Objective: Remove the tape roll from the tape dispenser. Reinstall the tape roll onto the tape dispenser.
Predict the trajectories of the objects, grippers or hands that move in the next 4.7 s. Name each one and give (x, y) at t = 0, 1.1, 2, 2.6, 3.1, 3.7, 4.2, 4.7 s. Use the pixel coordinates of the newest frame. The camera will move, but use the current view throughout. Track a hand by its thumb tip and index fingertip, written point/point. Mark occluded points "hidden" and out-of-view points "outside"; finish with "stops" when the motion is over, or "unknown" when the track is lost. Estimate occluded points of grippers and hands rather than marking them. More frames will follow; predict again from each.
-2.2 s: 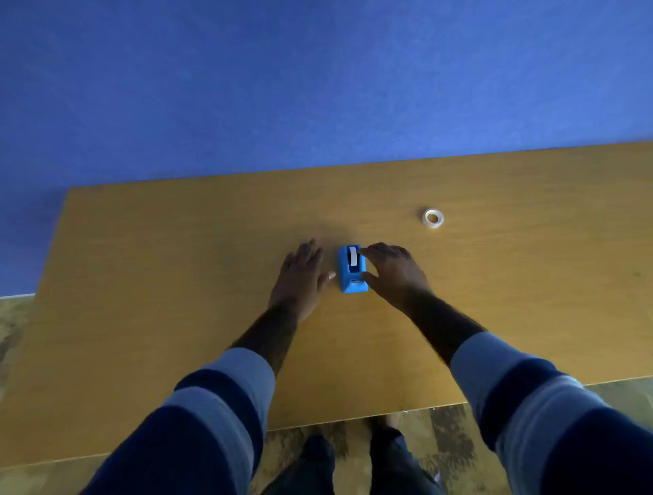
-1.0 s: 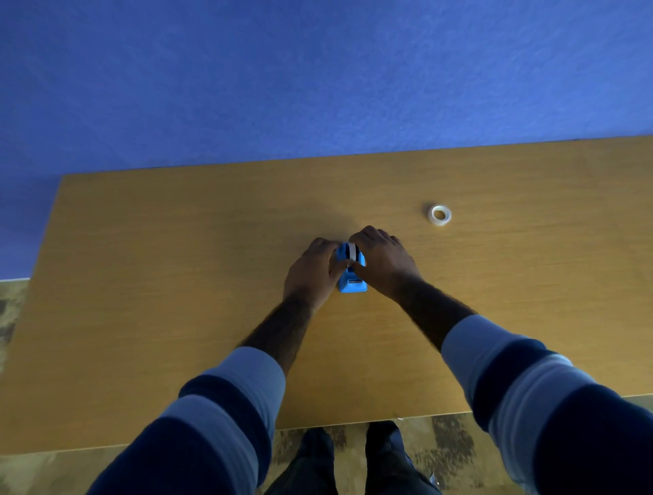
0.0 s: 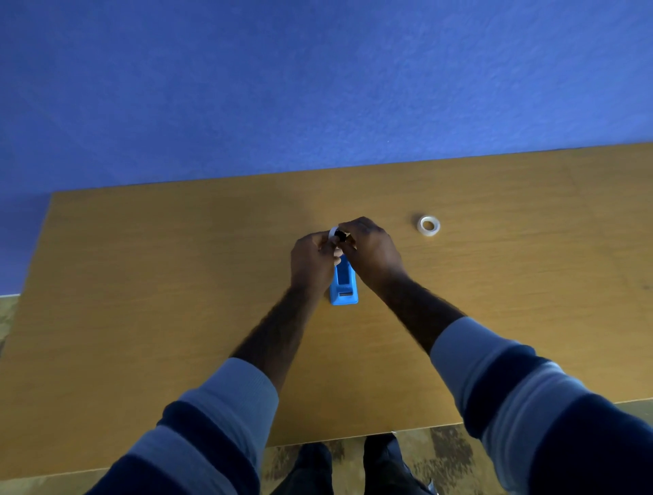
white tape roll: (334, 236) (330, 213) stops
clear tape roll: (428, 226) (428, 226) (428, 226) (423, 232) (420, 237) (363, 246) (343, 253) (338, 253)
black dispenser spindle: (342, 236) (359, 225) (348, 235) (342, 241) (333, 243) (334, 249) (334, 253) (344, 253)
left hand: (334, 236)/(344, 245) (326, 210)/(323, 213) (341, 234)/(345, 243) (338, 241)/(339, 245) (329, 243)/(331, 247) (331, 253)/(331, 251) (334, 257)/(332, 252) (336, 256)/(332, 252)
right hand: (341, 239)/(339, 234) (361, 233)/(360, 225) (348, 241)/(348, 234) (413, 237)/(414, 216) (423, 248)/(423, 232) (358, 259)/(357, 234) (340, 262)/(341, 235) (339, 264)/(339, 236)

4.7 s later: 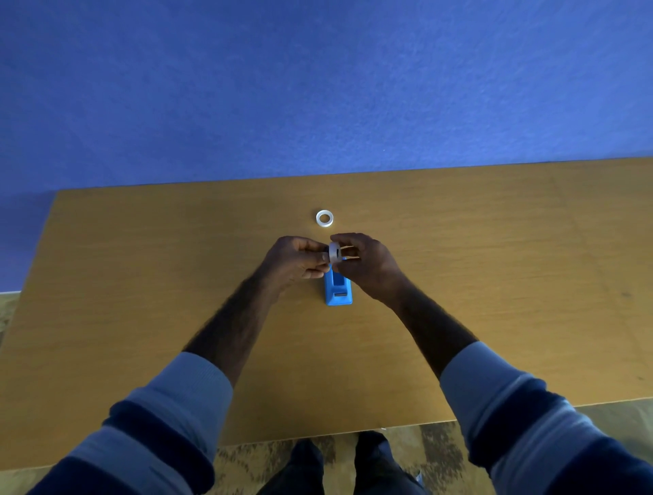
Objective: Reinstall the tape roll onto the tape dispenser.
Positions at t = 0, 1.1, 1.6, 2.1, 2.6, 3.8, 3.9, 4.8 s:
clear tape roll: (334, 254) (337, 261) (338, 264) stops
black dispenser spindle: (339, 254) (333, 261) (334, 265) (335, 267) (334, 269) hidden hidden hidden
left hand: (332, 257)/(328, 253) (338, 265)/(331, 259) (320, 268)/(326, 257) (327, 274)/(324, 260) (334, 276)/(324, 255) (342, 280)/(335, 262) stops
right hand: (334, 265)/(335, 238) (341, 273)/(334, 249) (341, 275)/(336, 253) (341, 278)/(337, 253) (341, 282)/(336, 260) (342, 258)/(340, 259) stops

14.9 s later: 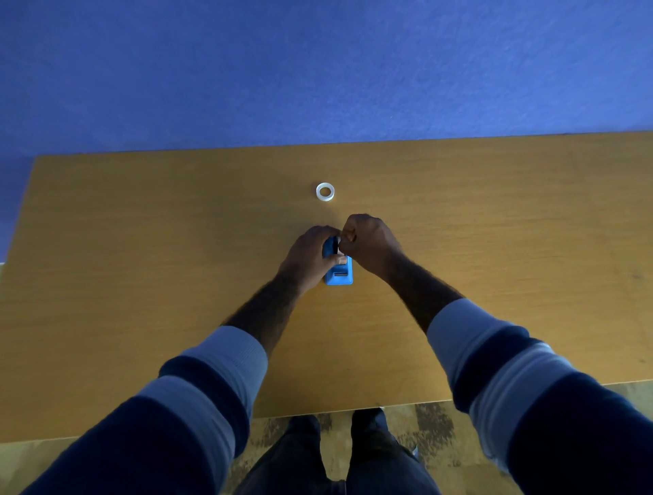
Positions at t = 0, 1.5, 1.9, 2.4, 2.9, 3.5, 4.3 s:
left hand: (342, 260)/(339, 240) (332, 262)/(338, 232) (333, 281)/(345, 228) (337, 286)/(347, 233) (336, 284)/(347, 232) stops
right hand: (344, 241)/(347, 240) (346, 247)/(348, 245) (346, 262)/(348, 253) (356, 264)/(354, 257) (347, 250)/(343, 268) (341, 266)/(336, 267) (341, 281)/(337, 281)

